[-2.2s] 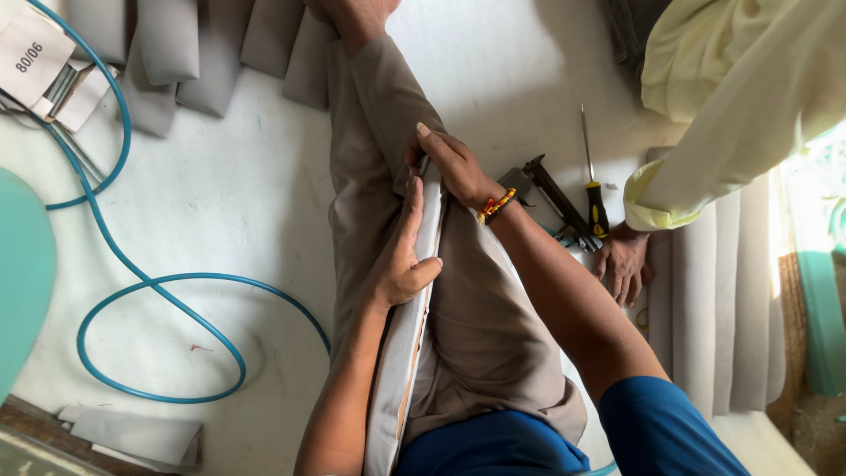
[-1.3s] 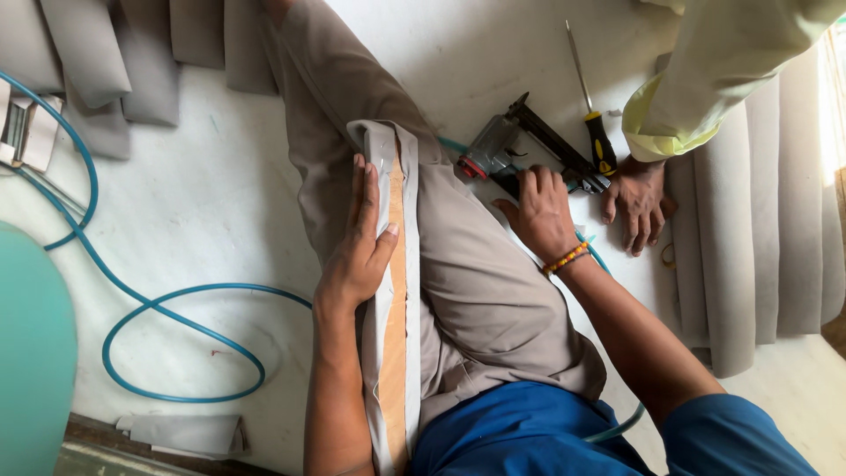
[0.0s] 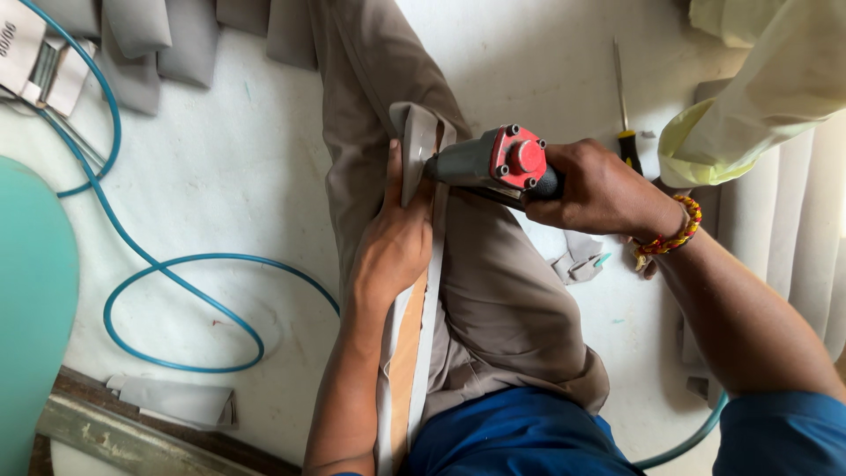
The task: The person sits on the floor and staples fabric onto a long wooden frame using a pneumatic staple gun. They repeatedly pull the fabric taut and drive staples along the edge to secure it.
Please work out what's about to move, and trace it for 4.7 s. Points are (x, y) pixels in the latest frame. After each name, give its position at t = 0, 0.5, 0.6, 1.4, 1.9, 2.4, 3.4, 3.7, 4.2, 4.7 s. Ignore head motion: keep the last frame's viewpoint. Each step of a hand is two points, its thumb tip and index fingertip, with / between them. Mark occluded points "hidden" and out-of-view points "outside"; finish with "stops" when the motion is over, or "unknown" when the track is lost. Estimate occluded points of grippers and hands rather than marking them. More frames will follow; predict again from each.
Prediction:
long wooden frame wrapped in grey fabric: (414, 291) (410, 275) (408, 271) (411, 267) (419, 260) (419, 259) (418, 258) (419, 260) (425, 244) (425, 230)
grey and red pneumatic staple gun: (502, 169) (550, 149) (550, 149) (541, 145) (541, 145) (541, 141) (499, 182) (515, 166) (547, 170) (547, 164)
left hand: (418, 214)/(432, 160) (442, 230)/(384, 150) (435, 237)/(382, 148) (442, 255)/(399, 162) (450, 227)/(411, 164) (443, 221)/(427, 163) (439, 219)/(440, 183) (438, 221)/(433, 169) (464, 206)/(460, 143) (449, 170)/(413, 86)
right hand: (537, 207)/(545, 184) (533, 184)/(548, 153) (531, 188)/(545, 156) (421, 77)/(414, 110) (412, 77)/(417, 105) (525, 183)/(547, 165) (531, 223)/(541, 204) (542, 210)/(553, 182) (535, 202)/(550, 176) (528, 205)/(543, 172)

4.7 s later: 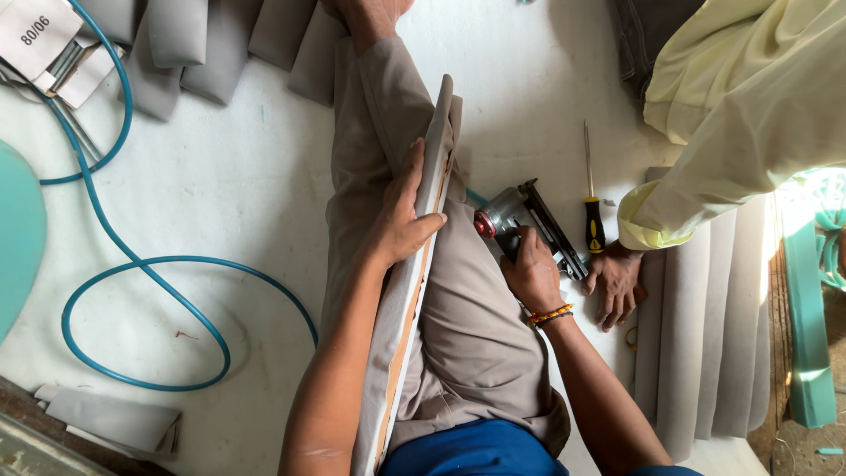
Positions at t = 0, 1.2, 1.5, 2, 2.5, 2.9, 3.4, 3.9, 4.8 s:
grey and red pneumatic staple gun: (524, 225) (539, 221) (539, 221) (539, 221) (539, 221) (525, 227) (512, 206) (498, 207) (504, 206)
left hand: (440, 219)/(418, 143) (395, 230)/(394, 186) (431, 275)/(402, 187) (426, 246)/(415, 192) (420, 253)/(426, 196) (422, 250)/(435, 197) (423, 245)/(434, 207) stops
right hand: (503, 260)/(519, 232) (425, 114)/(415, 129) (428, 110)/(421, 127) (429, 113)/(420, 131) (493, 163)/(504, 148) (492, 259)/(512, 238) (524, 253)/(521, 227) stops

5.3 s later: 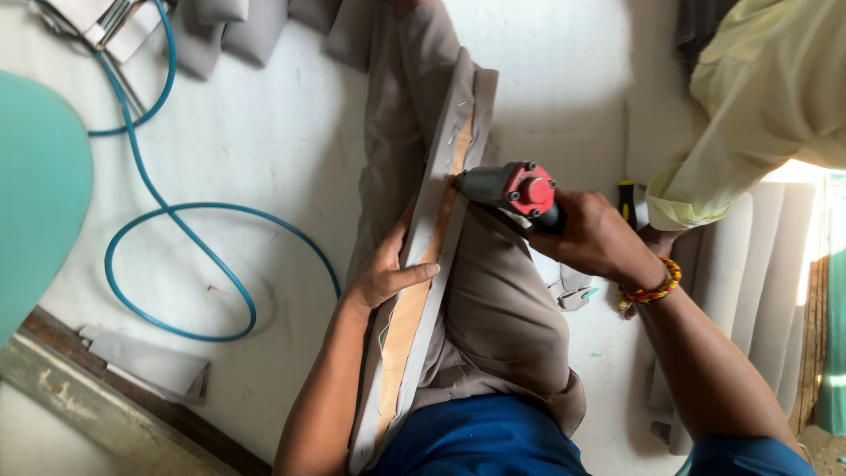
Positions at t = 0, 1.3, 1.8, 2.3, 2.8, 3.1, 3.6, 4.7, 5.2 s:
long wooden frame wrapped in grey fabric: (426, 251) (425, 241) (426, 245) (429, 253) (423, 256) (430, 259) (430, 258) (432, 220) (433, 218)
grey and red pneumatic staple gun: (513, 194) (504, 216) (497, 228) (551, 193) (546, 194) (538, 199) stops
left hand: (433, 272)/(421, 200) (432, 250)/(443, 215) (426, 256)/(442, 230) (427, 266)/(453, 235) (433, 320)/(409, 238) (440, 317)/(408, 240) (433, 323)/(412, 248) (396, 244)/(415, 209) (425, 259)/(415, 214)
right hand: (534, 240)/(535, 211) (529, 263)/(530, 238) (518, 272)/(517, 243) (562, 238)/(581, 201) (527, 226)/(546, 197) (518, 228)/(528, 201) (481, 214)/(448, 188) (437, 146)/(440, 102) (438, 144)/(440, 98)

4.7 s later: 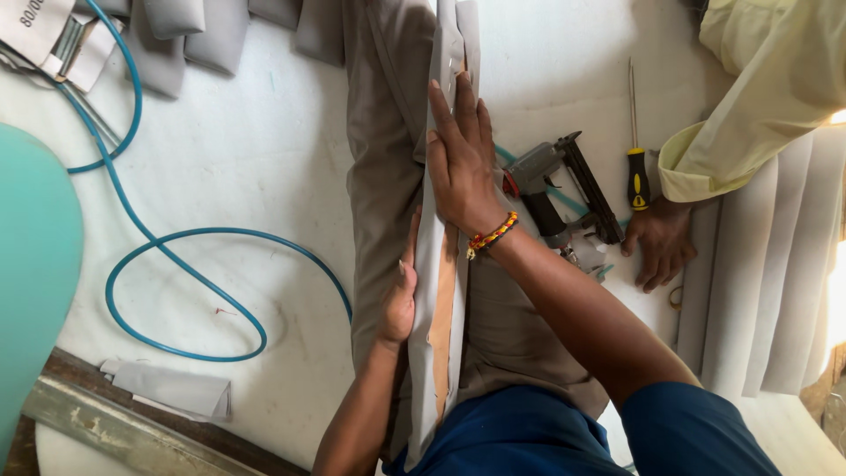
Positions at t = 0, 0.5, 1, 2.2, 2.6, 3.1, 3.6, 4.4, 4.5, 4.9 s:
long wooden frame wrapped in grey fabric: (442, 225) (442, 223) (443, 214) (446, 212) (441, 206) (442, 208) (441, 206) (472, 206) (473, 210) (463, 205)
grey and red pneumatic staple gun: (558, 185) (558, 185) (558, 185) (556, 185) (574, 201) (503, 257) (537, 212) (566, 149) stops
left hand: (403, 260)/(421, 211) (437, 271)/(421, 218) (453, 280)/(434, 218) (445, 261)/(423, 199) (447, 254)/(417, 197) (446, 256)/(418, 198) (448, 256)/(418, 196) (449, 301)/(444, 253) (449, 300)/(444, 252) (421, 276)/(438, 225)
right hand: (440, 137)/(438, 84) (440, 135)/(439, 79) (438, 143)/(456, 76) (525, 227)/(550, 207) (582, 248)/(590, 204) (532, 288)/(524, 250) (561, 248)/(563, 208) (504, 163)/(529, 117) (490, 140)/(517, 89) (469, 137)/(491, 79)

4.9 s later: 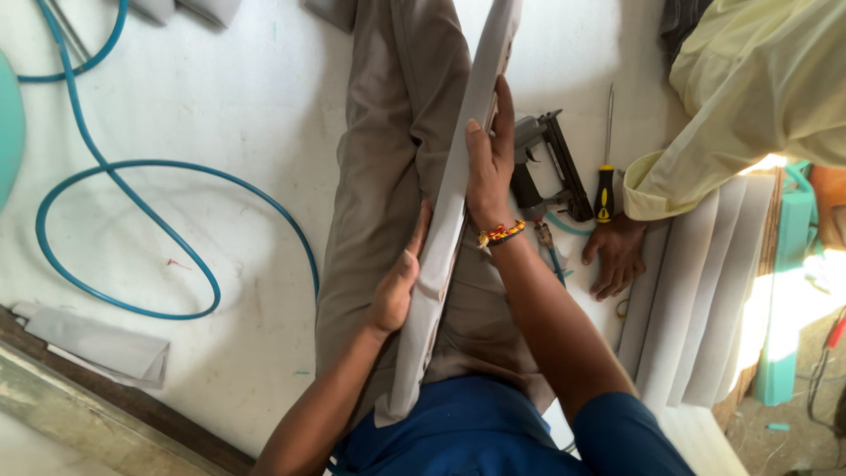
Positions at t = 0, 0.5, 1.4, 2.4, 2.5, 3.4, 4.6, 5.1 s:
long wooden frame wrapped in grey fabric: (456, 192) (454, 171) (443, 172) (440, 173) (442, 170) (441, 174) (442, 159) (452, 148)
grey and red pneumatic staple gun: (545, 163) (545, 163) (545, 163) (527, 226) (507, 241) (551, 196) (542, 162) (542, 162)
left hand: (406, 253)/(426, 209) (437, 267)/(429, 214) (419, 271)/(410, 208) (434, 262)/(418, 202) (433, 260)/(415, 202) (434, 262)/(418, 203) (466, 326)/(412, 229) (455, 292)/(436, 233)
right hand: (473, 127)/(502, 76) (466, 129)/(493, 79) (499, 117)/(486, 99) (546, 275)/(542, 247) (538, 286)/(535, 258) (557, 246)/(583, 212) (445, 150)/(468, 99) (447, 151)/(471, 97)

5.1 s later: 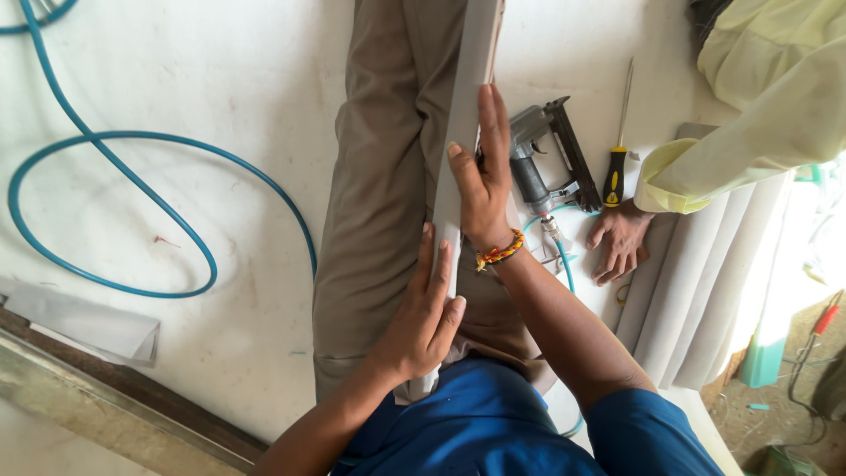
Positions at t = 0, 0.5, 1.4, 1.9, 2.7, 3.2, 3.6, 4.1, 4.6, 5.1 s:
long wooden frame wrapped in grey fabric: (463, 145) (461, 166) (497, 165) (497, 166) (497, 168) (484, 161) (477, 165) (487, 163) (489, 162) (491, 155)
grey and red pneumatic staple gun: (547, 152) (547, 152) (596, 230) (532, 290) (534, 299) (533, 298) (537, 297) (532, 295) (519, 318) (525, 330)
left hand: (458, 298)/(442, 237) (447, 294)/(444, 232) (463, 296)/(464, 237) (461, 293)/(457, 232) (455, 293)/(458, 229) (453, 338)/(427, 251) (455, 333)/(425, 259) (445, 309)/(444, 260) (451, 302)/(442, 249) (451, 304)/(430, 241)
right hand: (456, 147)/(486, 89) (466, 144)/(486, 92) (602, 277)/(604, 239) (569, 341)/(559, 304) (565, 346)/(564, 315) (557, 348)/(557, 316) (558, 345)/(560, 316) (558, 342)/(557, 312) (547, 364)/(543, 332) (547, 379)/(545, 347)

